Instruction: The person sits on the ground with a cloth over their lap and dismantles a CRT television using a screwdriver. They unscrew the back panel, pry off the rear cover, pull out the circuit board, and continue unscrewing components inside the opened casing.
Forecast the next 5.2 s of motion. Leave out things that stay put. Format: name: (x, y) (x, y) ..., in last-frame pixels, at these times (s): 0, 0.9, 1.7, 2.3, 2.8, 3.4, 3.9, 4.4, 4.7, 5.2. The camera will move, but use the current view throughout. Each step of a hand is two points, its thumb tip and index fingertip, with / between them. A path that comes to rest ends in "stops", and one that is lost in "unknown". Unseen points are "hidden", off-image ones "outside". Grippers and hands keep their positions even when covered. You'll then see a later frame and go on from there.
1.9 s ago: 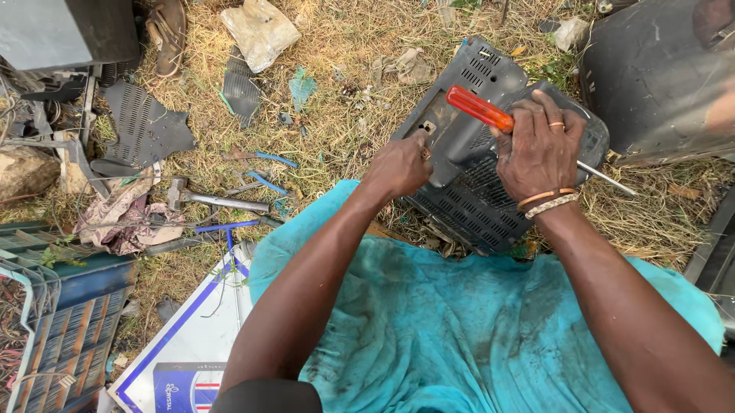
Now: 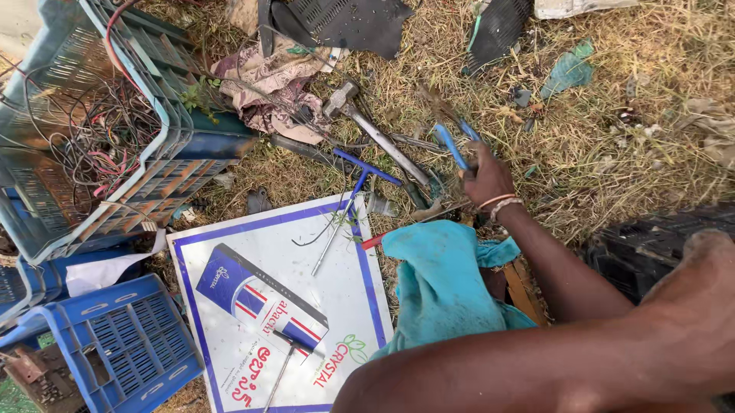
blue-handled metal snips: (448, 124) outside (620, 343) (642, 340) (663, 402) (603, 385) outside outside (239, 265) (319, 330)
left hand: outside/(734, 327) (716, 239)/(698, 216) (692, 250)/(679, 245) (695, 259)/(683, 245) outside outside (131, 410)/outside outside (245, 299)/(247, 291) (327, 317)/(320, 305)
right hand: (457, 177)/(465, 148) outside (553, 347)/(580, 302) (584, 327)/(611, 287) (618, 399)/(614, 381) (605, 357)/(617, 329) (583, 394)/(605, 338) outside outside outside

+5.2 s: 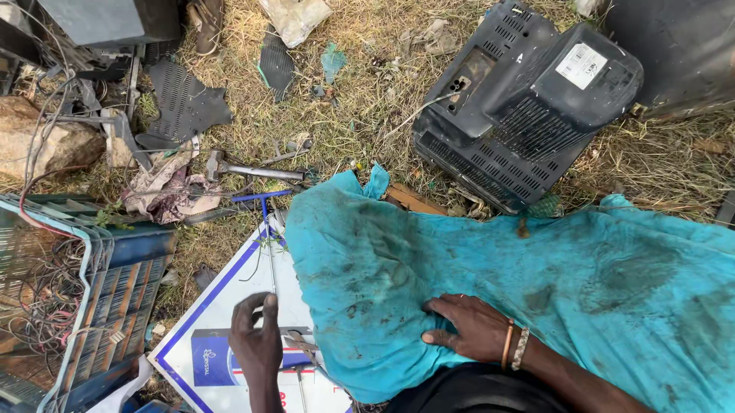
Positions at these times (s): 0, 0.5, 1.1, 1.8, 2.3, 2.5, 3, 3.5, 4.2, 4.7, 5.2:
black plastic TV rear cover: (523, 103) (523, 103) (529, 105) (549, 92) (524, 120) (544, 134) (546, 149) (559, 151) (556, 165) (562, 166) (565, 172)
CRT TV body with circuit board: hidden hidden (428, 148) (426, 142) (436, 136) (450, 160) (448, 171) (452, 173) (448, 174) (498, 89) (516, 74)
left hand: (270, 300)/(265, 298) (443, 230)/(431, 222) (556, 99)/(534, 80) (565, 62)/(565, 56) (708, 118)/(695, 118) (435, 29)/(446, 36) (444, 114)/(444, 130) (431, 110)/(452, 116) (478, 111)/(456, 137) (490, 124)/(459, 153) (491, 95)/(469, 116)
right hand: (426, 337)/(425, 308) (509, 309)/(491, 275) (653, 33)/(607, 54) (665, 81)/(643, 81) (577, 98)/(585, 69) (609, 97)/(621, 76) (635, 118)/(638, 119) (687, 141)/(657, 142) (602, 117)/(595, 124) (584, 124)/(585, 119) (619, 135)/(621, 132)

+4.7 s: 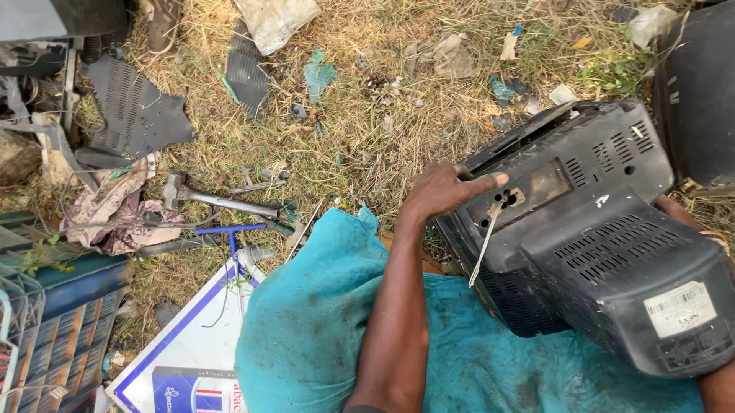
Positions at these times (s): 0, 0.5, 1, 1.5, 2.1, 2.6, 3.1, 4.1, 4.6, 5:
black plastic TV rear cover: (580, 229) (581, 235) (560, 215) (550, 193) (511, 198) (385, 174) (427, 169) (393, 137) (388, 118) (410, 111)
CRT TV body with circuit board: (517, 132) (541, 115) (535, 83) (517, 50) (534, 50) (534, 87) (535, 135) (540, 136) (545, 151) (569, 128)
left hand: (503, 185)/(461, 202) (510, 164)/(478, 172) (447, 124)/(445, 138) (409, 126)/(412, 124) (482, 101)/(460, 74) (423, 90)/(381, 59) (460, 65)/(437, 26) (506, 151)/(478, 111) (483, 123)/(467, 93) (510, 145)/(505, 111)
right hand: (616, 189)/(616, 179) (650, 193)/(653, 188) (660, 154)/(651, 158) (690, 135)/(671, 148) (676, 163)/(670, 186) unknown

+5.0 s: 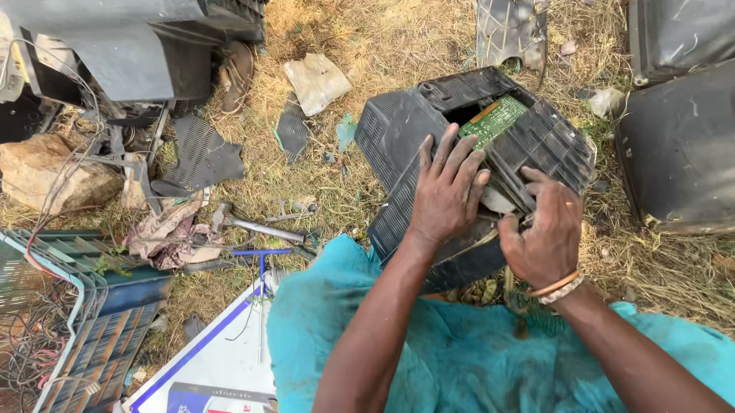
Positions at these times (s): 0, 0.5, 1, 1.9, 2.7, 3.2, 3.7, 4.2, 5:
black plastic TV rear cover: (413, 149) (402, 146) (458, 127) (439, 128) (303, 117) (215, 102) hidden hidden hidden
CRT TV body with circuit board: (523, 161) (506, 187) (500, 214) (470, 245) (475, 238) (473, 263) (462, 223) (479, 245) (476, 256)
left hand: (485, 174)/(480, 151) (443, 109)/(405, 93) (454, 158)/(426, 108) (400, 101)/(374, 77) (256, 162)/(219, 143) (208, 203)/(171, 201) outside (453, 217)/(439, 191) (476, 225)/(448, 228)
right hand: (509, 207)/(525, 165) (467, 208)/(464, 145) (394, 239)/(415, 190) (373, 260)/(398, 240) (382, 255)/(404, 228) (437, 279)/(464, 225) (423, 245)/(445, 192) (437, 262)/(458, 215) (532, 284)/(494, 271)

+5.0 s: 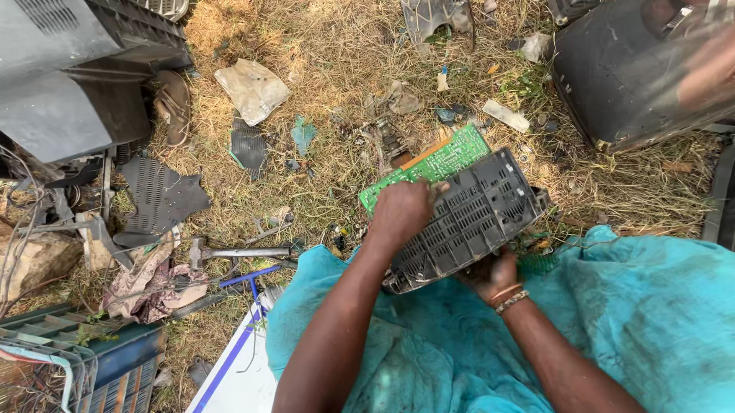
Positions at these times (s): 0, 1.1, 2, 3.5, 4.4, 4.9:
red-handled screwdriver: (310, 288) (310, 288) (310, 288) (437, 306) (495, 287) (487, 292)
CRT TV body with circuit board: (454, 218) (454, 184) (455, 195) stops
left hand: (445, 189)/(421, 199) (492, 324)/(491, 319) (336, 360)/(348, 342) (440, 407)/(423, 364) (351, 204)/(330, 191) (364, 216)/(363, 214)
right hand: (511, 231)/(474, 230) (531, 205)/(504, 211) (484, 345)/(483, 335) (490, 367)/(466, 312) (497, 305)/(494, 289) (488, 307)/(489, 289)

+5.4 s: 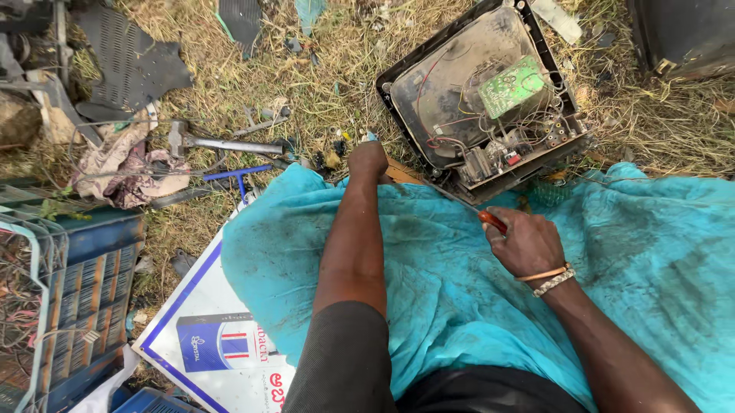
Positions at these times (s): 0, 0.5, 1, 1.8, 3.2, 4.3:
CRT TV body with circuit board: (482, 101) (482, 101) (482, 101) (480, 107) (480, 111) (469, 112)
left hand: (383, 159)/(379, 155) (406, 196)/(403, 194) (424, 125)/(419, 114) (403, 155)/(399, 147) (398, 158)/(401, 152) (416, 144)/(413, 137)
right hand: (486, 228)/(487, 214) (499, 232)/(497, 218) (498, 215)/(498, 206) (489, 217)/(491, 205) (496, 217)/(500, 203) (501, 232)/(495, 217)

